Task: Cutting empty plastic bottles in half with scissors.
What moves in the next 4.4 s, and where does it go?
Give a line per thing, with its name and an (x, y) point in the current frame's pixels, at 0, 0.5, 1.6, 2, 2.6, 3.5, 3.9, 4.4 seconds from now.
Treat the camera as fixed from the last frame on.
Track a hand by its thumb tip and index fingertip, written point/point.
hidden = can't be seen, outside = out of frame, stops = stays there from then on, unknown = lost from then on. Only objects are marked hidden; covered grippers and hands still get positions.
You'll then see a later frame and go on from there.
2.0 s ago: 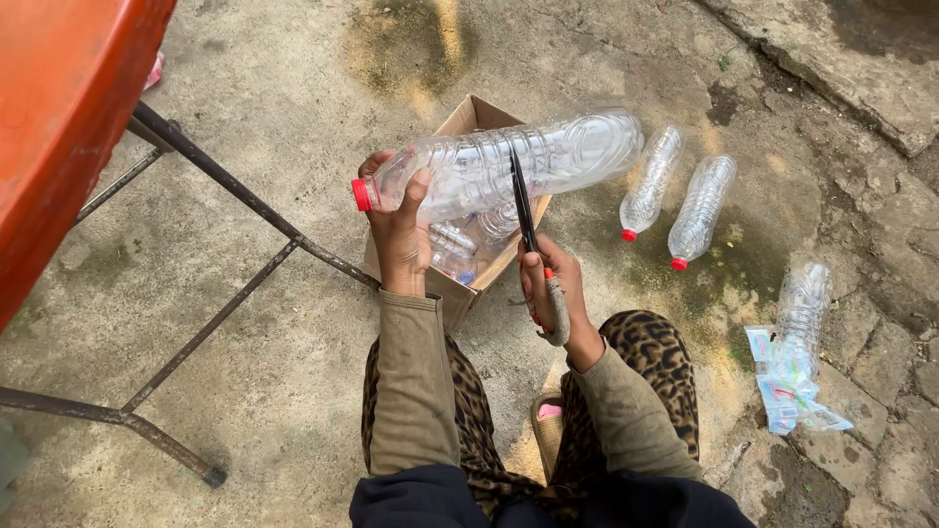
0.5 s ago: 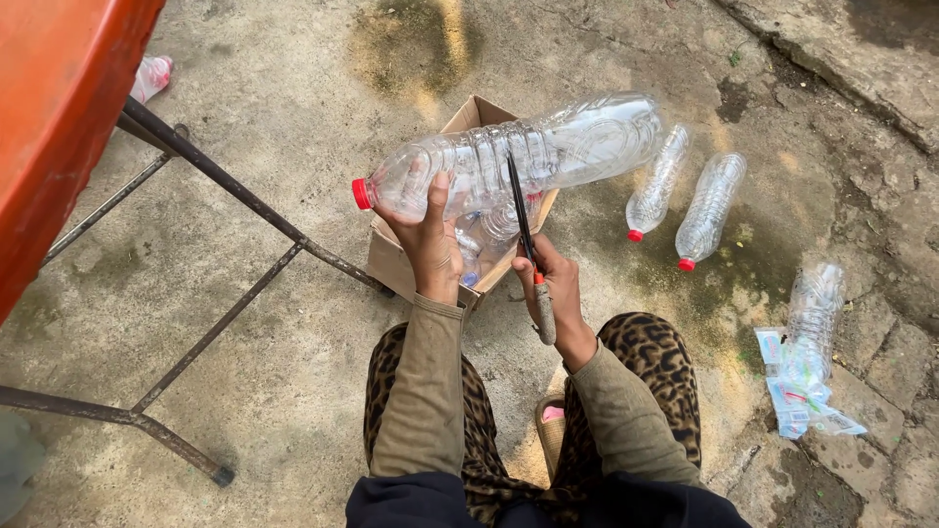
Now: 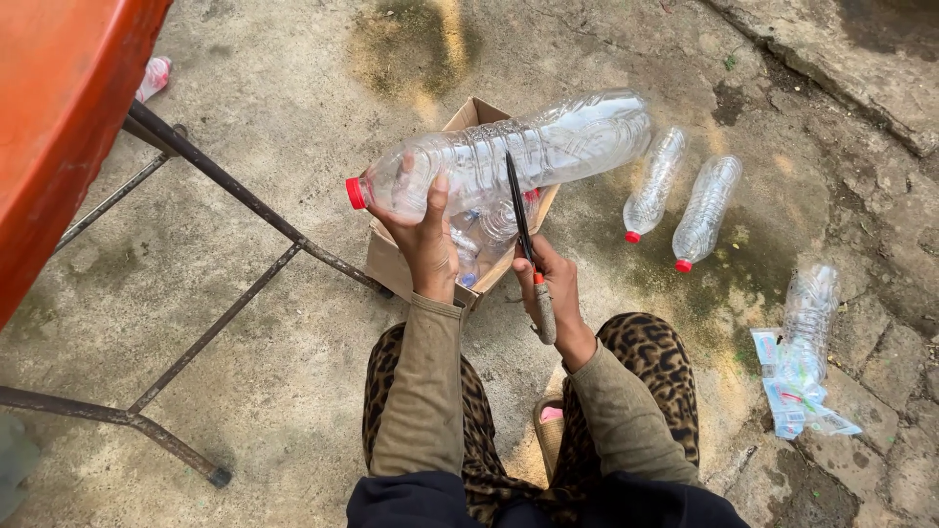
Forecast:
left hand: (441, 186)/(372, 165) (466, 198)/(381, 156) (442, 196)/(391, 150) (411, 188)/(389, 154) (433, 192)/(382, 154) (463, 185)/(385, 170) (465, 183)/(378, 167) (474, 195)/(385, 168)
right hand: (511, 258)/(520, 265) (532, 248)/(521, 262) (527, 251)/(524, 265) (513, 248)/(519, 260) (518, 249)/(518, 260) (514, 248)/(519, 259) (511, 245)/(519, 260) (522, 244)/(516, 255)

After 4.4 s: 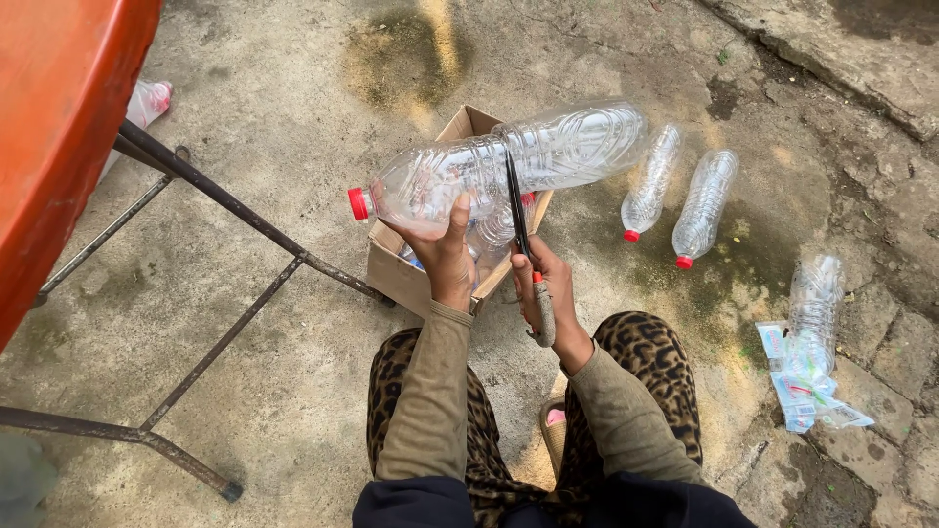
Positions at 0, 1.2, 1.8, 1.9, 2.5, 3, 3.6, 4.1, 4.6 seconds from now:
scissors with red handles: (528, 255) (612, 258) (636, 245) (637, 243) (659, 239) (665, 237) (674, 236) (715, 182) (658, 226)
large clear bottle with red cap (top part): (496, 164) (544, 182) (558, 182) (561, 180) (578, 182) (580, 177) (580, 175) (599, 208) (565, 245)
left hand: (465, 206)/(379, 182) (525, 240)/(519, 129) (550, 261)/(581, 156) (551, 262)/(584, 159) (571, 257)/(606, 152) (573, 254)/(608, 148) (572, 255)/(603, 140) (592, 253)/(608, 141) (576, 253)/(576, 137)
right hand: (513, 253)/(511, 264) (590, 280)/(620, 263) (622, 276)/(626, 237) (624, 276)/(626, 237) (644, 269)/(657, 242) (650, 270)/(657, 237) (658, 269)/(668, 233) (703, 168)/(707, 167) (677, 185)/(628, 190)

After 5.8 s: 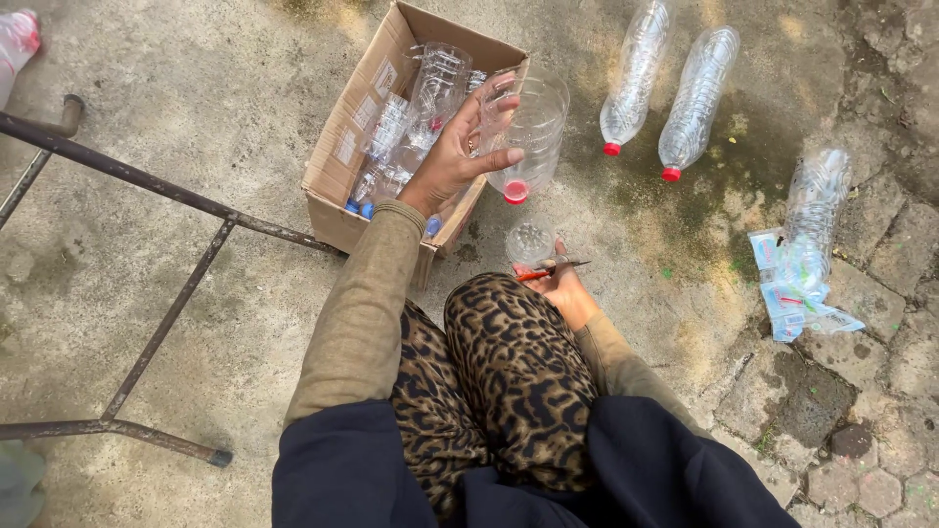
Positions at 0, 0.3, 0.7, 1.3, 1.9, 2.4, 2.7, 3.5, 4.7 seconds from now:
scissors with red handles: (547, 268) (566, 274) (671, 148) (674, 152) (707, 138) (712, 131) (714, 146) (696, 146) (703, 176)
large clear bottle with red cap (top part): (522, 136) (526, 142) (540, 158) (545, 155) (559, 139) (561, 135) (564, 141) (578, 183) (573, 207)
clear bottle bottom half: (530, 246) (526, 225) stops
left hand: (520, 162)/(506, 80) (507, 148)/(514, 86) (518, 145)/(529, 99) (570, 206)/(537, 106) (577, 203)/(542, 94) (578, 203)/(547, 91) (580, 207)/(551, 94) (566, 251)/(583, 141) (538, 268)/(593, 170)
right hand: (561, 239)/(521, 266) (577, 244)/(545, 267) (642, 154)/(656, 135) (646, 201)/(672, 130) (687, 204)/(707, 123) (698, 193)/(717, 117) (696, 194)/(713, 125) (689, 215)/(695, 131) (693, 239)/(692, 161)

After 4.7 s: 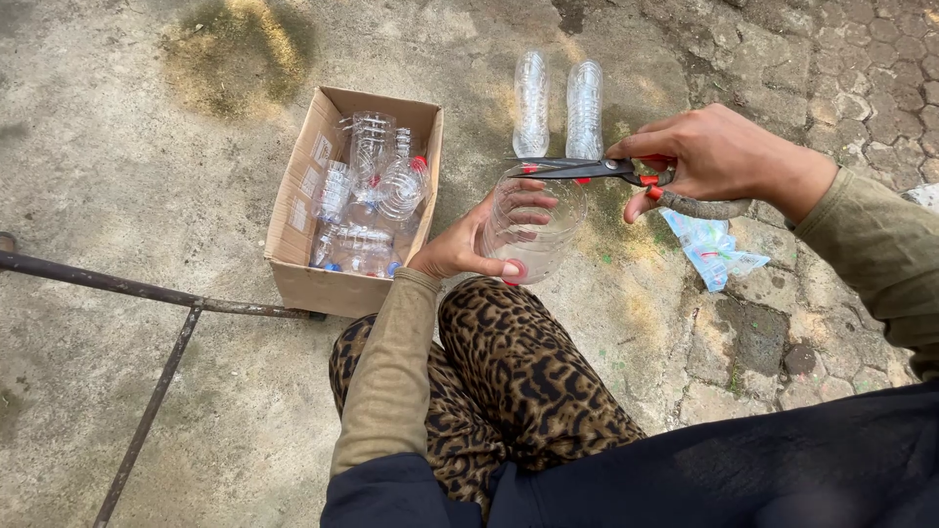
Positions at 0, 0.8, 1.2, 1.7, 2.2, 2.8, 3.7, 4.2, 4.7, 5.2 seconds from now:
scissors with red handles: (628, 172) (626, 179) (627, 182) (625, 184) (648, 158) (631, 159) (541, 224) (568, 185) (528, 126) (524, 118)
large clear bottle with red cap (top part): (531, 226) (528, 235) (527, 240) (529, 248) (519, 218) (415, 147) (317, 235) stops
clear bottle bottom half: hidden hidden hidden hidden hidden hidden (489, 240) (496, 183) (512, 214) (528, 217)
left hand: (509, 274)/(538, 185) (506, 279)/(540, 191) (506, 279)/(544, 196) (503, 281)/(552, 208) (491, 235)/(528, 175) (437, 148)/(387, 101) (482, 279)/(466, 221) (513, 224)/(479, 150) (515, 255)/(509, 160) (524, 258)/(525, 153)
right hand: (633, 222)/(617, 163) (637, 228)/(619, 172) (634, 227)/(622, 175) (631, 231)/(614, 181) (634, 190)/(630, 160) (601, 183)/(607, 142) (526, 224)/(534, 220) (553, 184)/(557, 173) (545, 160)/(517, 106) (550, 143)/(517, 98)

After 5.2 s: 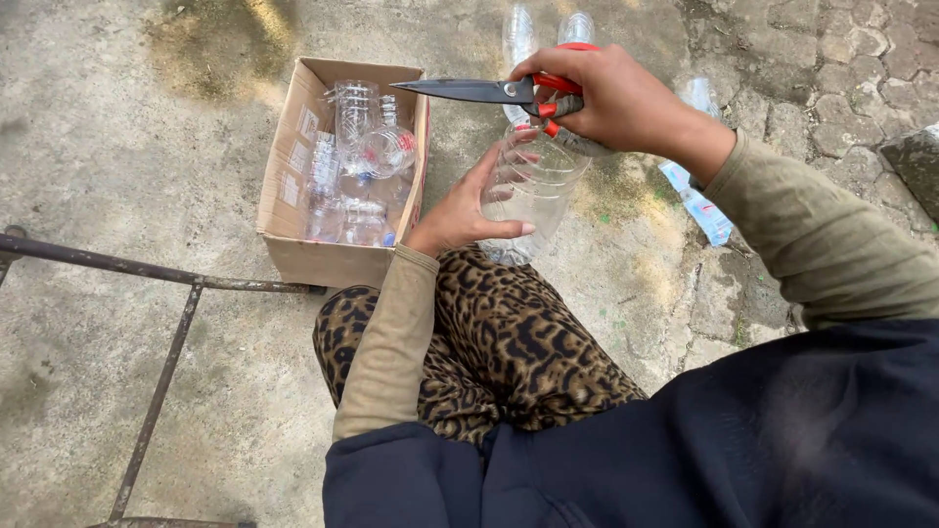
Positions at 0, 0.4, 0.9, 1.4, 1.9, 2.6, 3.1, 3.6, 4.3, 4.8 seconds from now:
scissors with red handles: (525, 94) (532, 72) (582, 57) (630, 108) (629, 117) (630, 127) (631, 132) (625, 146) (637, 142) (618, 154)
clear bottle bottom half: (533, 194) (544, 157) (512, 160) (515, 170) (518, 175) (521, 177) (526, 193) (524, 203) (527, 206) (533, 218)
left hand: (530, 234)/(526, 129) (575, 216)/(514, 108) (543, 204)/(495, 107) (541, 208)/(498, 113) (543, 215)/(508, 118) (539, 220)/(509, 122) (537, 235)/(516, 132) (534, 250)/(526, 150) (530, 251)/(513, 150) (524, 260)/(533, 160)
right hand: (553, 118)/(518, 74) (552, 98)/(531, 56) (563, 94)/(567, 56) (638, 160)/(629, 93) (632, 171)/(630, 108) (632, 175)/(629, 110) (635, 184)/(632, 120) (630, 194)/(624, 129) (639, 192)/(634, 138) (624, 205)/(619, 143)

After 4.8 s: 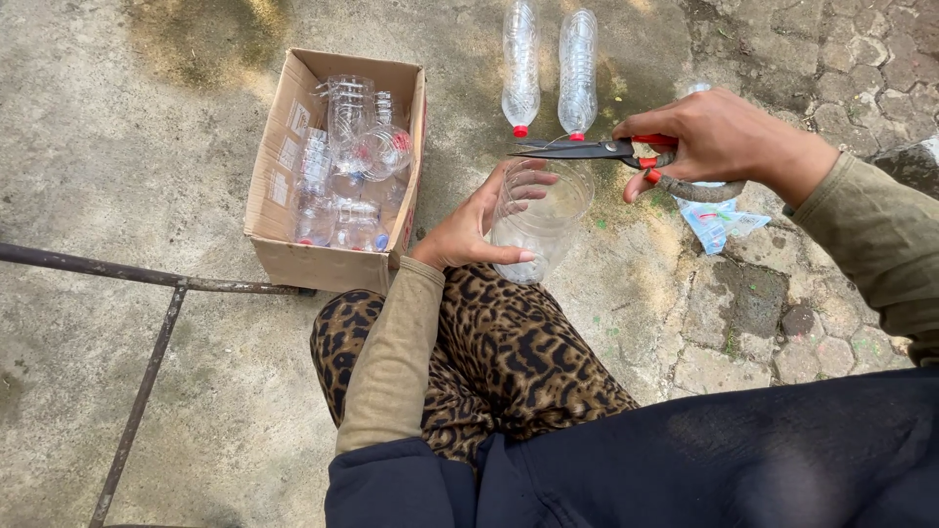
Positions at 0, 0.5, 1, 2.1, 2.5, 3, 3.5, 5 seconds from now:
scissors with red handles: (625, 153) (631, 144) (622, 131) (579, 92) (616, 123) (625, 138) (605, 259) (561, 218)
clear bottle bottom half: (537, 217) (536, 216) (530, 212) (489, 182) (497, 191) (508, 194) (292, 166) (302, 141)
left hand: (527, 260)/(538, 157) (525, 259)/(542, 158) (515, 241)/(543, 153) (481, 171)/(466, 129) (476, 180)/(482, 133) (494, 190)/(503, 135) (295, 148)/(237, 146) (451, 202)/(378, 146)
right hand: (630, 206)/(626, 142) (632, 196)/(627, 134) (617, 183)/(617, 126) (572, 103)/(555, 91) (621, 176)/(604, 117) (628, 196)/(616, 132) (588, 261)/(586, 249) (545, 218)/(560, 214)

